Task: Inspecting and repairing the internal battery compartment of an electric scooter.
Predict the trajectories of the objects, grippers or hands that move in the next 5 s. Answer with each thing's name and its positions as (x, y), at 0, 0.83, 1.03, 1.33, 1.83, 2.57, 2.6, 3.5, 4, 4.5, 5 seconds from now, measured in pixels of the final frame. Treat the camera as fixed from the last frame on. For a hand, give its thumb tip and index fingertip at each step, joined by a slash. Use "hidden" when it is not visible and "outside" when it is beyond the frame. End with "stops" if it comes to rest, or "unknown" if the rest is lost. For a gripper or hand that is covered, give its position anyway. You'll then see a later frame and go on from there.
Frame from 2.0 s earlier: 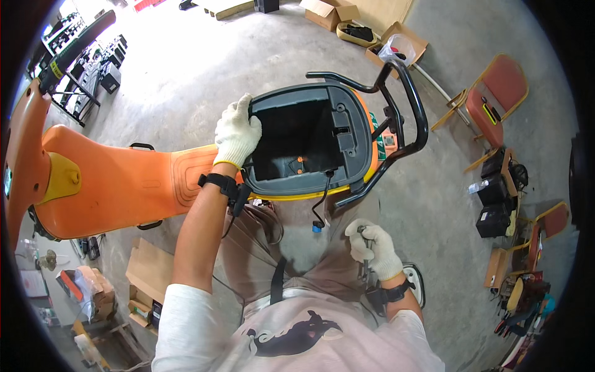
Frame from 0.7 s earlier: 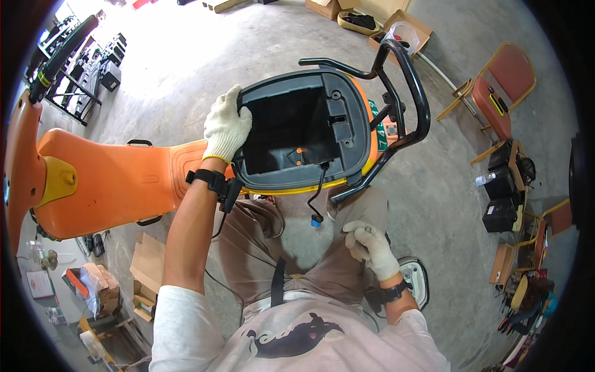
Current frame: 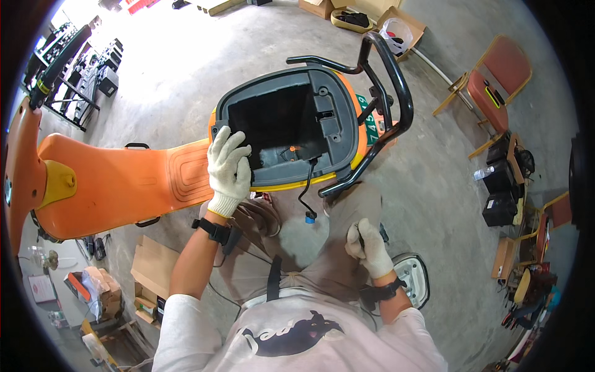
left hand: (241, 159)/(247, 150) (234, 167)/(236, 153) (232, 165)/(235, 154) (233, 166)/(236, 156) (239, 177)/(243, 168) (243, 125)/(244, 94) stops
right hand: (366, 216)/(353, 239) (396, 291)/(392, 288) (394, 292)/(389, 290) (379, 282)/(373, 281) (376, 253)/(377, 260) (263, 131)/(269, 133) (262, 132)/(270, 133) (269, 160)/(272, 160) (272, 164)/(275, 165) (268, 161)/(270, 161) (268, 161)/(271, 161)

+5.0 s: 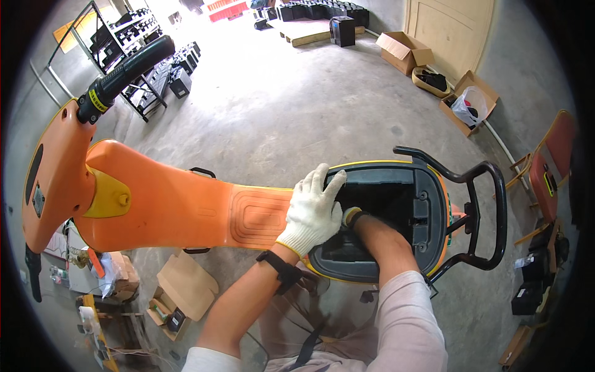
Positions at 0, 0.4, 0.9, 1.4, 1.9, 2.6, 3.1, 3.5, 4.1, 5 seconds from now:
right hand: (336, 226)/(337, 225) (335, 226)/(336, 225) (338, 229)/(338, 229) (336, 231)/(335, 229) (334, 228)/(331, 224) (334, 227)/(333, 224) (331, 224)/(329, 220) (326, 219)/(324, 215) (336, 229)/(336, 227) (343, 231)/(343, 230)

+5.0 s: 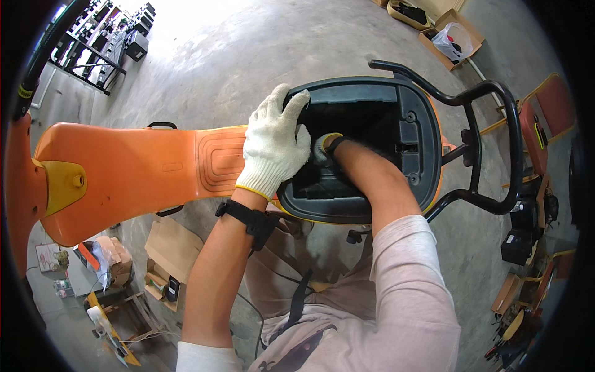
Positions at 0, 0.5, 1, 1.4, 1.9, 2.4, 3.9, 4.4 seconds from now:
right hand: (320, 165)/(320, 163) (321, 166)/(316, 163) (311, 153)/(310, 150) (320, 159)/(318, 159) (323, 166)/(319, 167) (330, 170)/(326, 171) (326, 167)/(326, 165) (314, 162)/(313, 159)

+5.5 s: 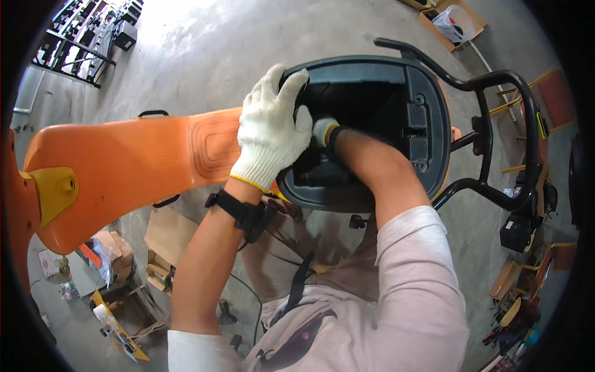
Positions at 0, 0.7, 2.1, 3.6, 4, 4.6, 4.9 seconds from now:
right hand: (311, 139)/(312, 136) (317, 143)/(318, 142) (315, 142)/(313, 140) (319, 147)/(318, 147) (318, 147)/(315, 145) (310, 139)/(307, 134) (316, 147)/(316, 147)

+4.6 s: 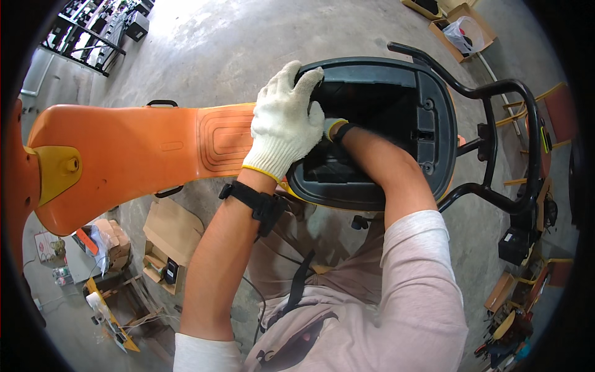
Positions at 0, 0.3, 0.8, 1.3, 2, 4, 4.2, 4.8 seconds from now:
right hand: (317, 139)/(314, 134) (323, 147)/(323, 148) (314, 135)/(312, 132) (317, 137)/(314, 134) (316, 140)/(312, 136) (319, 148)/(318, 145) (308, 137)/(306, 134) (325, 149)/(325, 147)

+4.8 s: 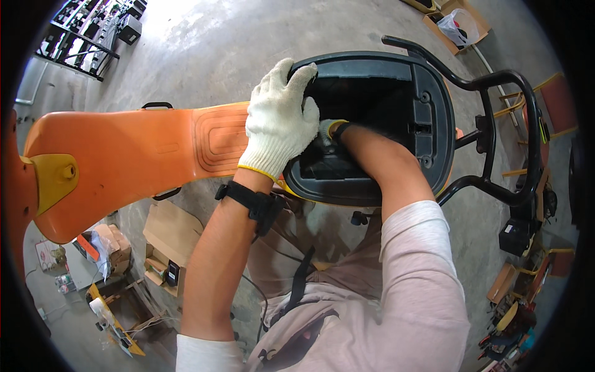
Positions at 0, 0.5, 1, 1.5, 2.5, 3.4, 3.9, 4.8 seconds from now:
right hand: (322, 145)/(322, 143) (309, 133)/(310, 131) (317, 133)/(316, 133) (317, 140)/(316, 138) (302, 144)/(295, 141) (300, 141)/(294, 141) (302, 141)/(297, 140) (297, 137)/(286, 134)

